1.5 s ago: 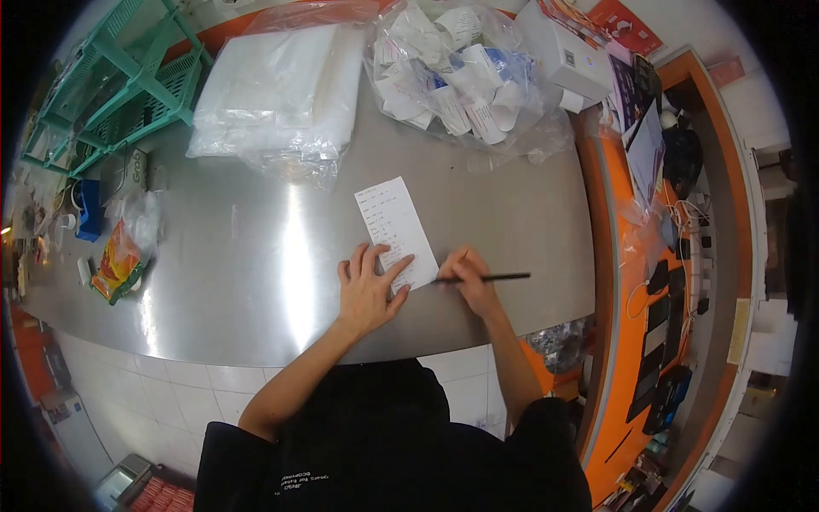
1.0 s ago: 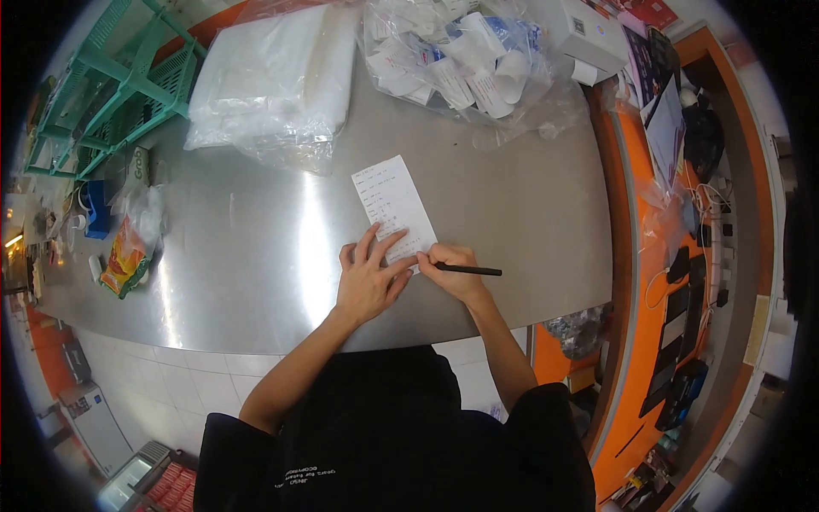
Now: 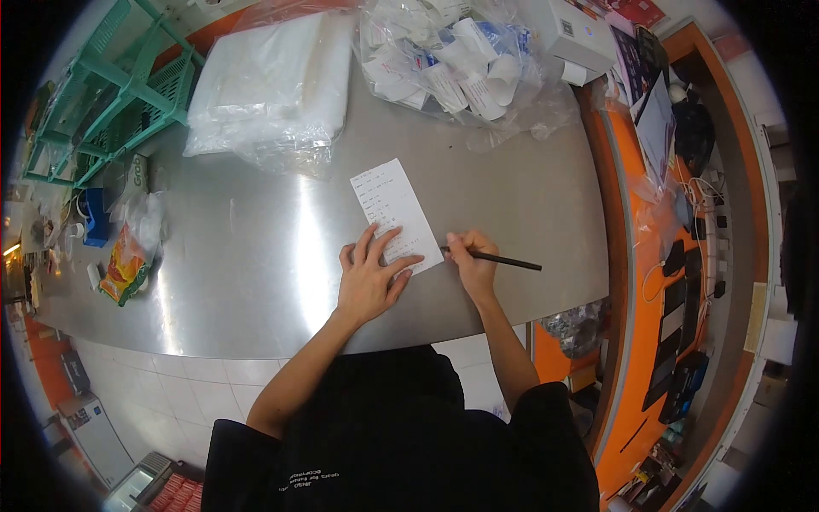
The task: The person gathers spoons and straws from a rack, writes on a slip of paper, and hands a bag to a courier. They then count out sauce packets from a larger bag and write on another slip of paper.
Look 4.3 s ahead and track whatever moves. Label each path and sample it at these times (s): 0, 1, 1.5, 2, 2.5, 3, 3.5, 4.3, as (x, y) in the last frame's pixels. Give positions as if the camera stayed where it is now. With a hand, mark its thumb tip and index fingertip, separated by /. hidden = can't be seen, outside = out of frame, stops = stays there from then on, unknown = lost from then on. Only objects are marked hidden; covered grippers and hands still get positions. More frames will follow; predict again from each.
black pen: (494, 259) (489, 279) (422, 193) (423, 192) (424, 192) (425, 191) (426, 191) (436, 191)
white paper slip: (397, 218) (427, 232) stops
right hand: (448, 236)/(454, 250) (448, 240)/(433, 245) (382, 195)/(400, 207) (384, 195)/(401, 206) (386, 194)/(404, 204) (389, 192)/(405, 202) (392, 191)/(406, 201) (401, 184)/(405, 194)

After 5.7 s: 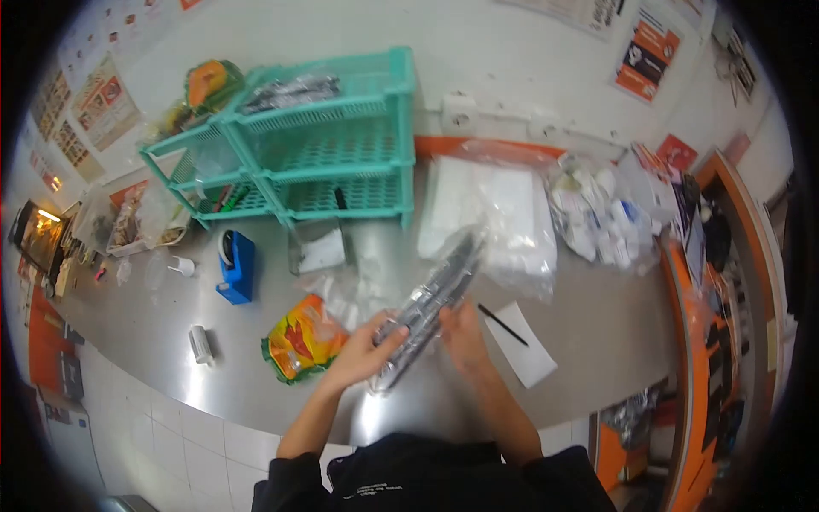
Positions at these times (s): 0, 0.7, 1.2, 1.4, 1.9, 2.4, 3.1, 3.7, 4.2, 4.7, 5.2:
clear bag of black straws: (427, 307) (464, 337) (470, 343) (461, 352) (450, 391) (466, 368) (451, 376) (461, 375) (467, 376) stops
left hand: (397, 323)/(398, 310) (431, 410)/(432, 401) (414, 378)/(420, 365) (420, 398)/(422, 356) (453, 390)/(457, 348) (459, 379)/(452, 357) (455, 382)/(447, 357) (460, 384)/(458, 359) (460, 384)/(465, 361) (457, 374)/(462, 371) (454, 373)/(466, 366)
right hand: (438, 307)/(446, 284) (501, 300)/(486, 298) (504, 303)/(489, 299) (493, 305)/(474, 305) (457, 348)/(438, 351) (482, 383)/(499, 359) (498, 371)/(506, 354) (473, 369)/(482, 362) (469, 367)/(477, 350) (480, 352)/(488, 350) (474, 363)/(495, 358)

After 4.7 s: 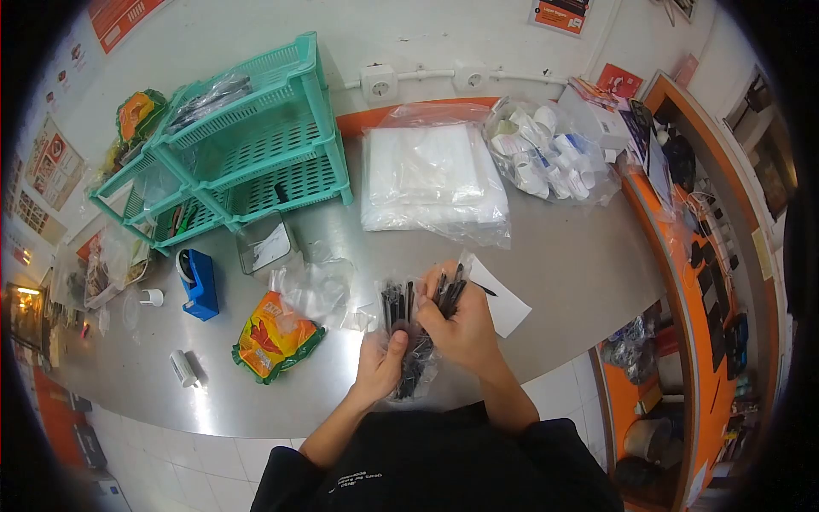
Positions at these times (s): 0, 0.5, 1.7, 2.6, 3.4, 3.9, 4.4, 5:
black pen: (471, 282) (471, 282) (471, 282) (471, 282) (471, 282) (471, 282) (471, 282) (496, 289)
white paper slip: (496, 298) (496, 298) (496, 298) (496, 298) (496, 298) (496, 298) (496, 298) (486, 322)
clear bag of black straws: (413, 332) (415, 334) (419, 334) (421, 327) (221, 87) (256, 80) (244, 86) (244, 86)
left hand: (404, 332)/(415, 330) (399, 331)/(415, 323) (399, 328)/(414, 320) (424, 340)/(423, 332) (251, 76)/(243, 46) (255, 88)/(279, 60) (458, 325)/(463, 300) (480, 343)/(474, 332)
right hand: (418, 303)/(426, 299) (411, 315)/(433, 305) (411, 312)/(418, 299) (398, 316)/(408, 297) (469, 325)/(474, 291) (488, 321)/(491, 306) (489, 321)/(504, 292) (465, 283)/(468, 284)

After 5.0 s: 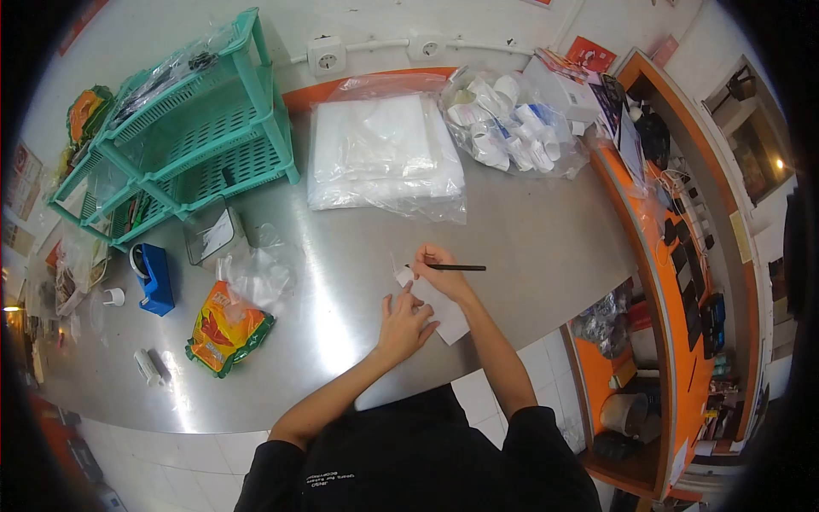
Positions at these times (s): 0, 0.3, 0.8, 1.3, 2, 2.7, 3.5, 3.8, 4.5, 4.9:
black pen: (450, 268) (442, 253) (437, 256) (441, 222) (414, 250) stops
orange and green sauce bag: (228, 330) (228, 330) (228, 330) (228, 330) (236, 327) (320, 366) (336, 301) (334, 314) (334, 213) (316, 222)
small bunch of sauce packets: hidden hidden hidden hidden hidden hidden hidden hidden (374, 289) (369, 306)
left hand: (435, 326)/(428, 314) (438, 323)/(428, 307) (439, 323)/(428, 307) (437, 324)/(425, 306) (219, 360)/(230, 355) (295, 392)/(306, 380) (362, 360)/(321, 307) (357, 368)/(305, 300) (337, 346)/(329, 322) (319, 288)/(295, 270)
right hand: (415, 262)/(418, 263) (406, 256)/(416, 263) (406, 256)/(418, 262) (420, 245)/(428, 258) (310, 337)/(310, 323) (350, 333)/(340, 335) (330, 307)/(336, 286) (327, 318)/(340, 322) (383, 193)/(394, 184) (374, 314)/(361, 283)

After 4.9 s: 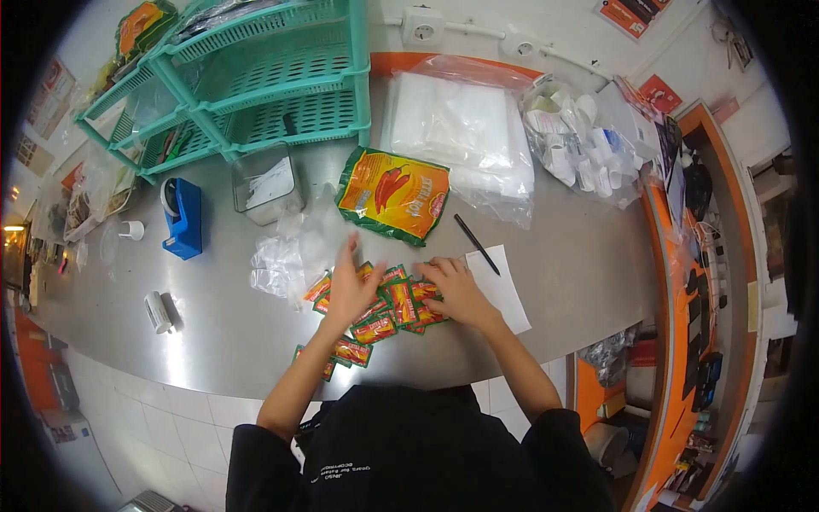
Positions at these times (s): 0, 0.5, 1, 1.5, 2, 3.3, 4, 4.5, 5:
orange and green sauce bag: (393, 195) (422, 176) (392, 276) (455, 359) (458, 386) (444, 383) (441, 378) stops
small bunch of sauce packets: (429, 292) (460, 268) (516, 285) (487, 364) hidden hidden hidden hidden hidden
chili sauce packet: hidden hidden hidden (417, 303) (401, 293) (399, 288) (403, 277) (408, 200) (408, 200)
chili sauce packet: hidden hidden hidden hidden hidden hidden (406, 301) (404, 298) (428, 222)
chili sauce packet: hidden hidden hidden (386, 280) (386, 280) (386, 280) (386, 280) (378, 294) (376, 293)
left hand: (383, 264)/(357, 239) (379, 191)/(378, 179) (338, 305)/(342, 293) (433, 394)/(440, 379) (418, 435)/(422, 419) (410, 433)/(410, 418) stops
right hand: (431, 301)/(425, 267) (476, 268)/(475, 263) (521, 285)/(514, 269) (488, 369)/(492, 351) (406, 309)/(418, 290) (404, 296)/(416, 282) (423, 275)/(426, 270) (416, 302)/(389, 283) (406, 269)/(409, 253)

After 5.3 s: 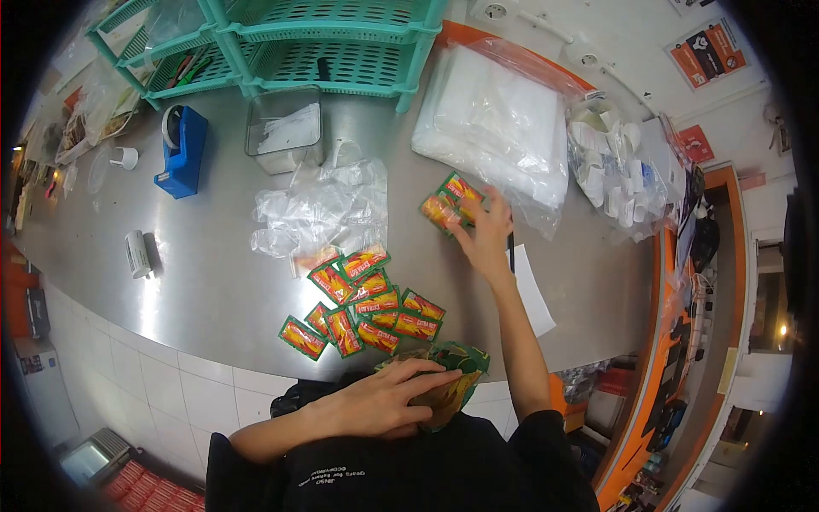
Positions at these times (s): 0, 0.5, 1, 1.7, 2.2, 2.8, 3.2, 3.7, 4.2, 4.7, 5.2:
chili sauce packet: (424, 306) (425, 314) (430, 326) (423, 306) (431, 252) (432, 249) (432, 249) (428, 252) stops
chili sauce packet: (417, 326) (417, 326) (408, 310) (446, 236) (468, 227) stops
chili sauce packet: (370, 285) (370, 285) (370, 285) (370, 285) (370, 285) (361, 291) (348, 293) (431, 227) (407, 234) stops
chili sauce packet: (363, 262) (363, 262) (363, 262) (363, 262) (363, 262) (363, 262) (358, 258) (363, 263) (399, 212) stops
chili sauce packet: (377, 337) (377, 337) (377, 337) (377, 337) (377, 337) (377, 337) (377, 337) (377, 337) (377, 337) (381, 300) (405, 273)
chili sauce packet: (343, 332) (343, 332) (343, 332) (343, 332) (343, 332) (343, 332) (343, 332) (343, 332) (343, 332) (343, 332) (337, 313)
right hand: (443, 232)/(453, 214) (429, 319)/(438, 303) (425, 305)/(418, 280) (421, 292)/(420, 266) (447, 264)/(448, 256) (378, 296)/(358, 270) (368, 291)/(351, 278) (439, 235)/(445, 209) (382, 286)/(375, 254) (399, 339)/(390, 323) (354, 330)/(339, 313)

